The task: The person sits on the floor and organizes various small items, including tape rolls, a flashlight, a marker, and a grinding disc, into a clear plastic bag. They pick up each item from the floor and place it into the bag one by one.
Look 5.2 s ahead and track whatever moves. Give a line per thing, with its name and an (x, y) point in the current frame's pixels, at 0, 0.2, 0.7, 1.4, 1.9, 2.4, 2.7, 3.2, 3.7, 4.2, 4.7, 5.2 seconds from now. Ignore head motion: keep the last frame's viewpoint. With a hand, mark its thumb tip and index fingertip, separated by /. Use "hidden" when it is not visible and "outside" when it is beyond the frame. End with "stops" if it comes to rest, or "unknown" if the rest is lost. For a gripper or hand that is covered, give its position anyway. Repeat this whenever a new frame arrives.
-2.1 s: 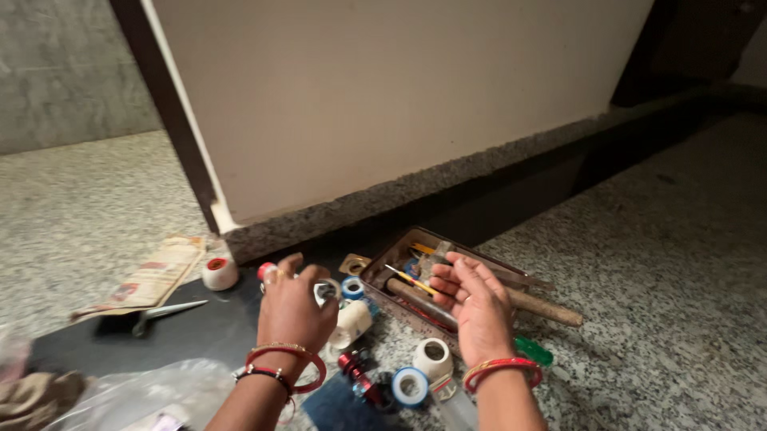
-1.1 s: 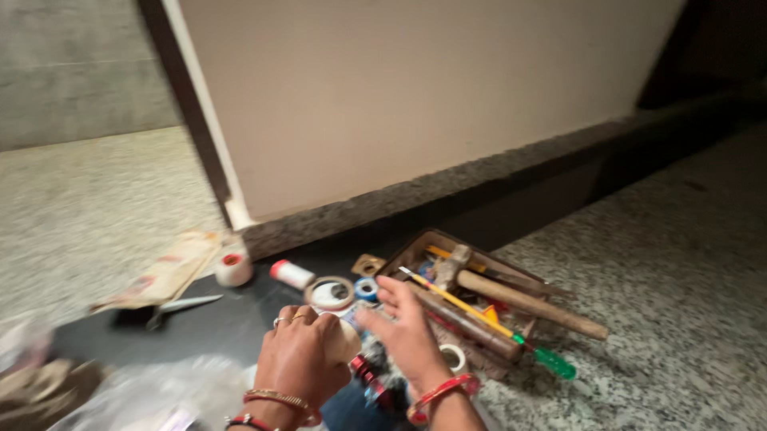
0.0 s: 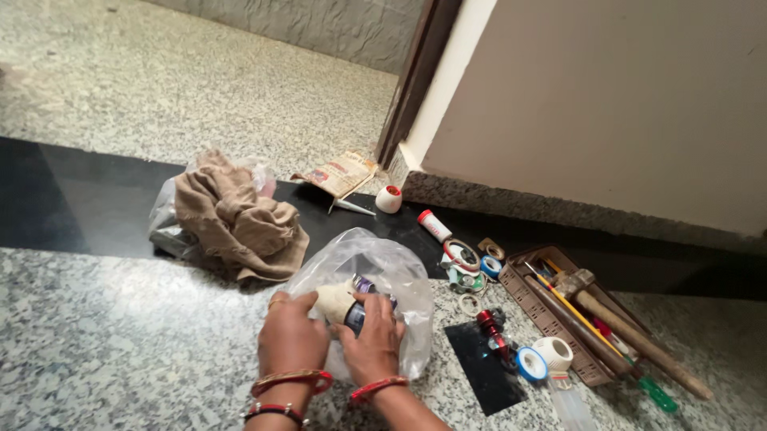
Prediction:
cream plastic plug adapter: (337, 303) (331, 301) (326, 292) (310, 300) stops
clear plastic bag: (363, 293) (364, 296) (354, 291) (337, 279) (347, 282) (334, 274) (342, 271) stops
left hand: (315, 317)/(314, 294) (312, 312)/(316, 298) (317, 312)/(312, 277) (307, 309)/(298, 271) (306, 312)/(297, 266) (314, 309)/(297, 260) (335, 303)/(323, 262) (376, 345)/(366, 298) (441, 341)/(432, 287) (482, 310)/(475, 259) (487, 273)/(482, 231) (472, 281)/(468, 272)
right hand: (338, 328)/(358, 297) (335, 327)/(357, 298) (332, 323)/(343, 293) (311, 317)/(337, 267) (318, 312)/(344, 249) (309, 309)/(316, 269) (378, 301)/(380, 270) (539, 326)/(544, 299) (541, 329)/(546, 313) (544, 314)/(547, 306) (578, 294)/(577, 285) (583, 290)/(567, 288)

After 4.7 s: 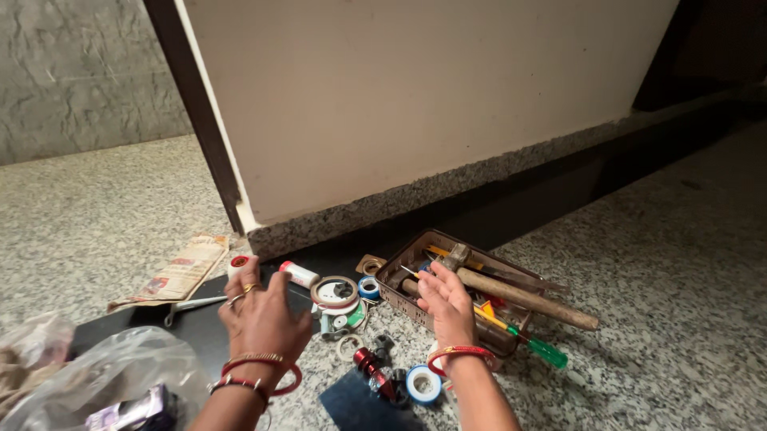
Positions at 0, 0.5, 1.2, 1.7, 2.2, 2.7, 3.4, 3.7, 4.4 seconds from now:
thin red tape roll: (334, 291) (341, 288) (341, 301) outside outside (193, 427) (183, 413) (77, 422) outside
clear plastic bag: (114, 383) (114, 383) (114, 383) (114, 383) (114, 383) (114, 383) (114, 383) (116, 417) (174, 387)
left hand: (307, 314)/(285, 269) (346, 307)/(342, 298) (326, 286)/(331, 296) (176, 380)/(194, 416) outside outside outside outside outside
right hand: (425, 283)/(434, 267) (423, 278)/(421, 276) (407, 284)/(397, 284) (288, 368)/(270, 425) outside (236, 406)/(226, 411) (223, 406)/(220, 412) (130, 423)/(132, 418) outside/(99, 376)

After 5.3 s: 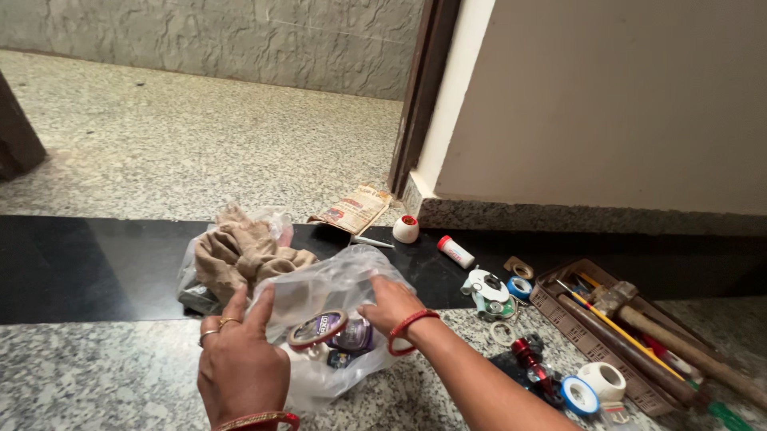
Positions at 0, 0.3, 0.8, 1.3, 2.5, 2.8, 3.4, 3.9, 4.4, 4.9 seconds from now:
white round plate with holes: (488, 285) (488, 285) (488, 285) (488, 285) (508, 298) (522, 297) (457, 281) (481, 309) (464, 299) (407, 326)
clear plastic bag: (332, 323) (336, 320) (309, 305) stops
left hand: (258, 351)/(268, 287) (311, 333)/(307, 296) (434, 340)/(443, 314) (516, 320)/(513, 294) (504, 291)/(497, 279) (514, 287)/(508, 277) (447, 293)/(440, 298) (469, 319)/(468, 313) (449, 306)/(444, 303) (387, 340)/(376, 335)
right hand: (360, 309)/(372, 282) (368, 297)/(361, 290) (558, 317)/(546, 309) (619, 314)/(605, 307) (573, 306)/(567, 303) (577, 312)/(583, 306) (576, 317)/(568, 317) (570, 321)/(554, 324) (560, 329)/(544, 336) (572, 320)/(542, 311)

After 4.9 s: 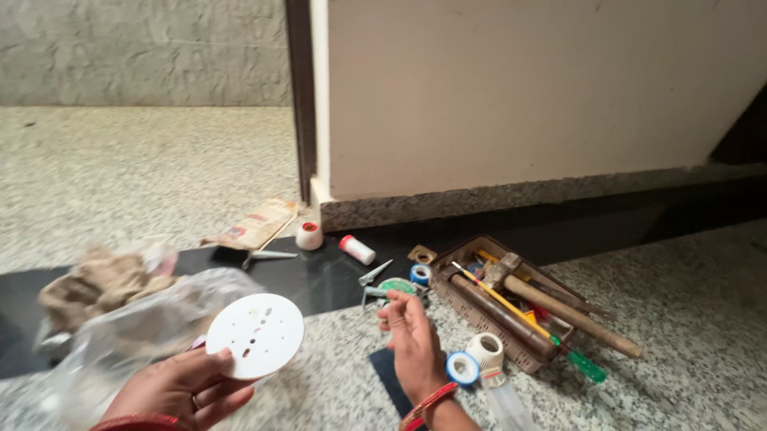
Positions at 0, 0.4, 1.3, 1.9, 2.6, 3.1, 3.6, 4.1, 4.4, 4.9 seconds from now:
white round plate with holes: (254, 336) (227, 333) (168, 317) (138, 329) (185, 374) (124, 326) (165, 327) hidden hidden hidden
clear plastic bag: (150, 341) (150, 341) (150, 341) (150, 341) (150, 341) (150, 341) (210, 345) (220, 337) (193, 345) (191, 335)
left hand: (220, 356)/(221, 352) (199, 362)/(214, 356) (136, 347)/(149, 340) (134, 357)/(154, 290) (125, 329)/(200, 303) (70, 291)/(152, 317) (123, 350)/(104, 351) (134, 342)/(98, 334) (143, 341)/(90, 313) (205, 348)/(179, 312)
right hand: (398, 300)/(387, 296) (267, 376)/(251, 310) (213, 276)/(247, 251) (181, 329)/(167, 336) (169, 281)/(226, 244) (112, 345)/(94, 331) (180, 325)/(166, 323) (164, 348)/(164, 328) (197, 325)/(196, 306) (370, 303)/(370, 285)

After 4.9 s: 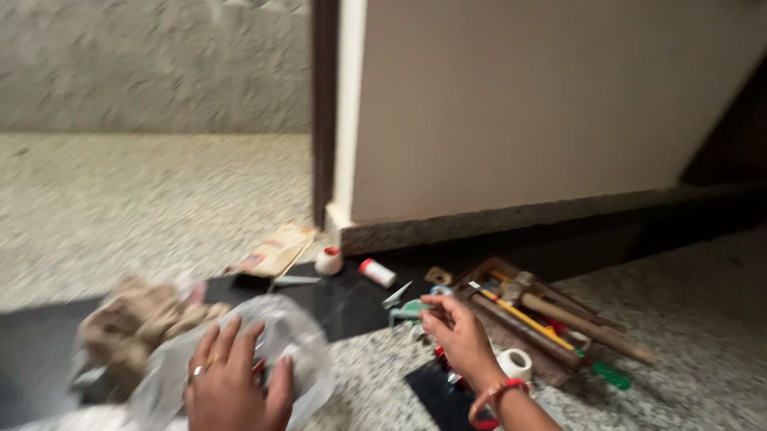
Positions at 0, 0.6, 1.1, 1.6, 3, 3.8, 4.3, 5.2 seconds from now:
small white container with red cap: (378, 272) (378, 272) (378, 272) (377, 269) (369, 306) (186, 370) (240, 350) (267, 333)
left hand: (284, 363)/(258, 329) (410, 319)/(392, 294) (403, 293)/(388, 276) (391, 279)/(370, 265) (384, 335)/(354, 279) (208, 410)/(143, 335) (239, 409)/(214, 323) (207, 382)/(138, 346)
right hand: (425, 318)/(421, 301) (505, 300)/(497, 293) (485, 297)/(478, 295) (471, 299)/(467, 296) (456, 297)/(458, 293) (359, 383)/(359, 366) (226, 359)/(227, 347) (277, 341)/(278, 323)

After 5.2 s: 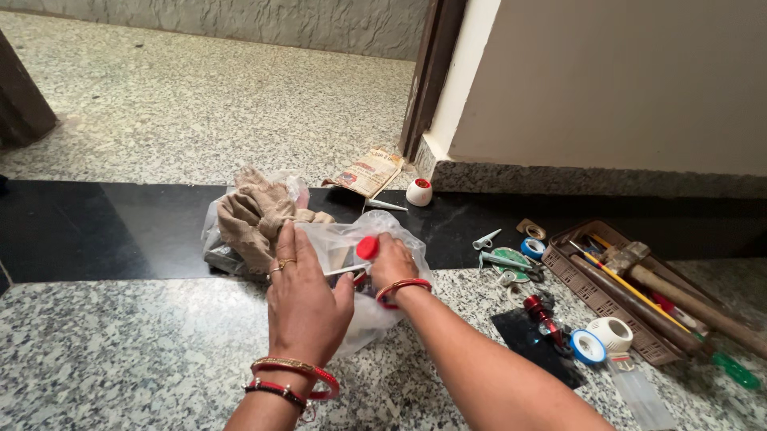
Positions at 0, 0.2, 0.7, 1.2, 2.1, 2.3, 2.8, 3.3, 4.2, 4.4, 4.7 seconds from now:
small blue tape roll: (533, 248) (533, 248) (533, 248) (533, 248) (533, 248) (533, 248) (533, 248) (532, 249) (481, 232) (444, 240) (380, 256)
clear plastic bag: (363, 278) (362, 280) (343, 269) stops
left hand: (346, 275)/(292, 230) (337, 283)/(295, 225) (361, 274)/(346, 230) (492, 291)/(490, 252) (561, 264)/(555, 246) (547, 263)/(540, 244) (534, 256)/(539, 243) (537, 259)/(529, 251) (503, 252)/(473, 251) (468, 261)/(436, 260) (405, 279)/(376, 273)
right hand: (380, 258)/(380, 242) (380, 270)/(383, 247) (446, 238)/(450, 211) (644, 274)/(630, 266) (640, 267)/(622, 262) (642, 266)/(624, 260) (634, 264)/(618, 262) (630, 265)/(615, 263) (592, 280)/(575, 283) (576, 307)/(559, 307) (549, 327)/(533, 327)

